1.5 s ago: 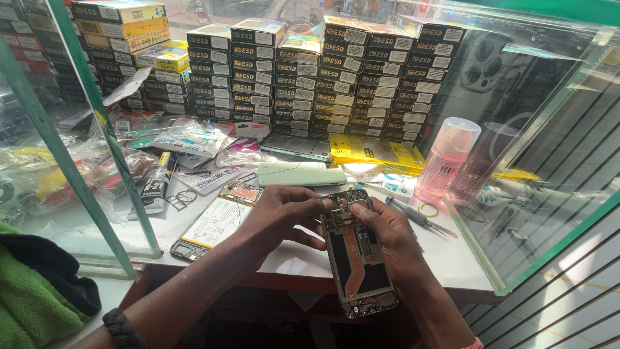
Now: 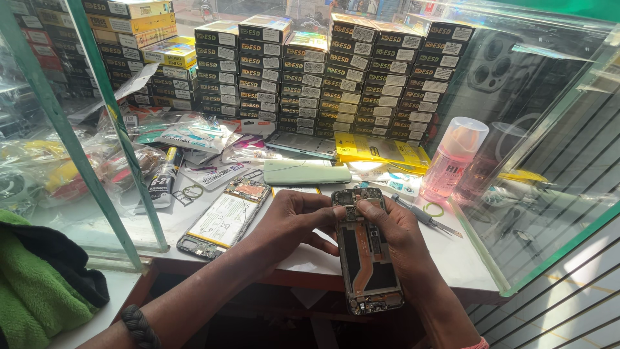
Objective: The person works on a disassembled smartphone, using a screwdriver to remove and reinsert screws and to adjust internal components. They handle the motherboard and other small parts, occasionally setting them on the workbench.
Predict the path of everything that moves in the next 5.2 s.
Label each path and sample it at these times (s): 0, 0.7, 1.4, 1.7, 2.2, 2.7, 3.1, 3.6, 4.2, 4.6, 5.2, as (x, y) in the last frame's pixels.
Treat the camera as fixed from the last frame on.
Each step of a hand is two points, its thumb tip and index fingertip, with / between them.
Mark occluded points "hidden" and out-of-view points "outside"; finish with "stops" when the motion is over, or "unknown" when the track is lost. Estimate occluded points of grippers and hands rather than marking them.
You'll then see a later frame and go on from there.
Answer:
left hand: (341, 209)/(350, 215) (346, 207)/(342, 195) (347, 219)/(342, 186) (354, 218)/(347, 190) (350, 217)/(347, 196) (351, 214)/(347, 197) (349, 221)/(346, 200) (346, 222)/(339, 205) (350, 217)/(334, 193) (345, 208)/(346, 202) (338, 203)/(340, 211)
right hand: (366, 202)/(352, 211) (368, 199)/(351, 203) (368, 210)/(350, 198) (373, 200)/(352, 200) (382, 210)/(362, 195) (371, 214)/(356, 206) (366, 216)/(354, 201) (364, 221)/(351, 201) (367, 219)/(352, 200) (366, 220)/(350, 198) (375, 202)/(353, 201)

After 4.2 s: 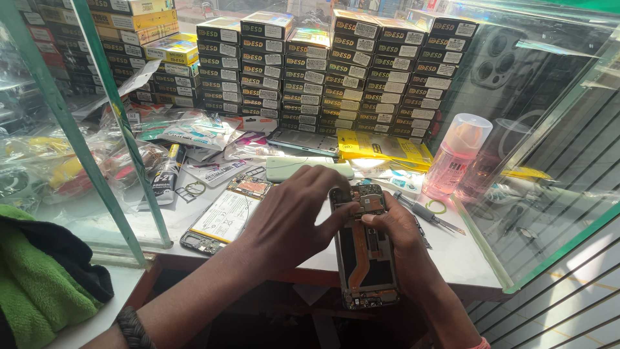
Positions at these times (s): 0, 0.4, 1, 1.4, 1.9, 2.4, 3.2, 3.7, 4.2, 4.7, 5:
opened smartphone frame with orange flex cable: (364, 247) (363, 247) (360, 243) (357, 242) (360, 245) (360, 244) (363, 247) (358, 249) (356, 243) (353, 248) (353, 253)
left hand: (353, 214)/(337, 190) (348, 205)/(349, 199) (341, 200)/(343, 208) (338, 201)/(340, 214) (339, 205)/(344, 211) (339, 206)/(343, 211) (341, 211)/(345, 218) (340, 217)/(339, 214) (324, 189)/(334, 209) (329, 197)/(335, 205) (329, 194)/(336, 210)
right hand: (370, 216)/(355, 198) (369, 217)/(352, 196) (378, 199)/(356, 198) (368, 213)/(347, 197) (371, 211)/(352, 201) (377, 209)/(355, 199) (359, 214)/(354, 203) (360, 215)/(345, 205) (374, 203)/(351, 195) (367, 209)/(343, 203) (365, 210)/(345, 209)

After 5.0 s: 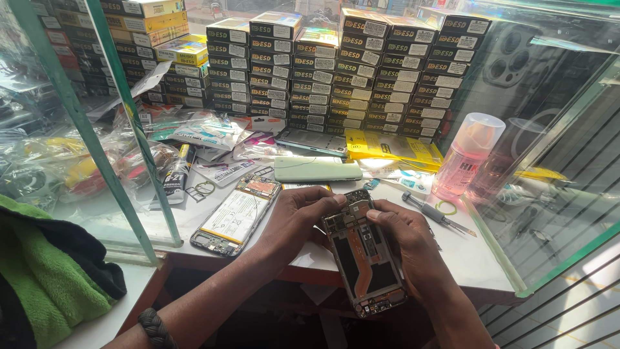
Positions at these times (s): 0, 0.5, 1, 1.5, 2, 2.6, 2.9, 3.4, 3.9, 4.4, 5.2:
opened smartphone frame with orange flex cable: (363, 255) (373, 239) (375, 238) (375, 239) (369, 237) (371, 237) (364, 221) (361, 224) (363, 240) (359, 241) (357, 245)
left hand: (339, 195)/(346, 211) (347, 226)/(349, 201) (351, 224)/(348, 198) (340, 213)/(352, 201) (350, 217)/(348, 198) (341, 192)/(350, 205) (340, 194)/(340, 197) (346, 201)/(349, 200) (341, 196)/(346, 210) (334, 193)/(346, 190) (335, 193)/(338, 194)
right hand: (376, 212)/(355, 211) (391, 203)/(369, 197) (395, 203)/(375, 197) (397, 203)/(376, 200) (386, 205)/(373, 197) (378, 212)/(372, 197) (382, 210)/(371, 198) (387, 207)/(368, 212) (377, 215)/(361, 224) (372, 219)/(358, 222) (367, 220)/(356, 226)

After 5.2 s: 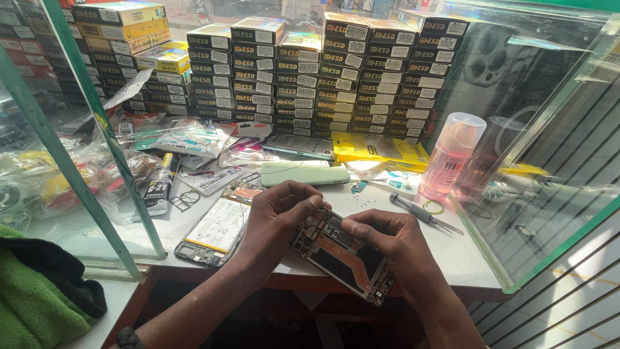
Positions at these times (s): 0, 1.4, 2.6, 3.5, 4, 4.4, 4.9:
opened smartphone frame with orange flex cable: (342, 250) (340, 259) stops
left hand: (317, 200)/(321, 199) (315, 208)/(317, 199) (311, 212)/(322, 213) (314, 214)/(324, 211) (301, 205)/(322, 209) (300, 203)/(321, 205) (304, 210)/(322, 206)
right hand: (351, 225)/(341, 231) (337, 220)/(337, 239) stops

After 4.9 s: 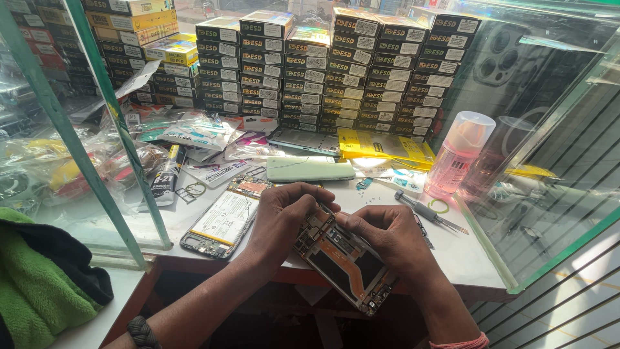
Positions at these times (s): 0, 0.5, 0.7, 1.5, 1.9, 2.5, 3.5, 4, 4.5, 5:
left hand: (313, 205)/(330, 201) (307, 197)/(331, 192) (312, 199)/(331, 198) (316, 198)/(330, 202) (315, 198)/(332, 203) (328, 206)/(333, 197) (332, 213)/(333, 196) stops
right hand: (343, 219)/(343, 232) (349, 216)/(348, 231) (349, 216)/(347, 230) (348, 217)/(348, 231) (348, 217)/(346, 229) (347, 193)/(339, 202) stops

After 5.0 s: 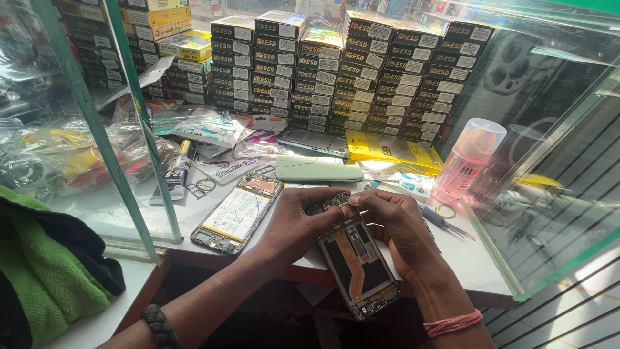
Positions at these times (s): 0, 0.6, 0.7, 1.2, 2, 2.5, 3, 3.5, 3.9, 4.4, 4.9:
opened smartphone frame with orange flex cable: (353, 259) (354, 262) (354, 262) (357, 264) (354, 220) (346, 209) (347, 210) (346, 210) (346, 207) (355, 210) (355, 211)
left hand: (348, 215)/(349, 199) (347, 217)/(346, 198) (347, 217)/(347, 199) (346, 218)/(351, 201) (329, 190)/(324, 179) (317, 187)/(329, 185) (319, 186)/(330, 181) (319, 184)/(329, 182) (322, 183)/(334, 179) (324, 187)/(339, 187) (326, 188)/(339, 188)
right hand: (359, 199)/(350, 206) (356, 196)/(349, 207) (355, 193)/(349, 207) (347, 194)/(350, 209) (356, 210)/(362, 189) (345, 237)/(347, 180) (342, 238)/(346, 181) (336, 241)/(345, 181) (330, 181)/(339, 181) (336, 190)/(347, 185) (338, 189)/(347, 185)

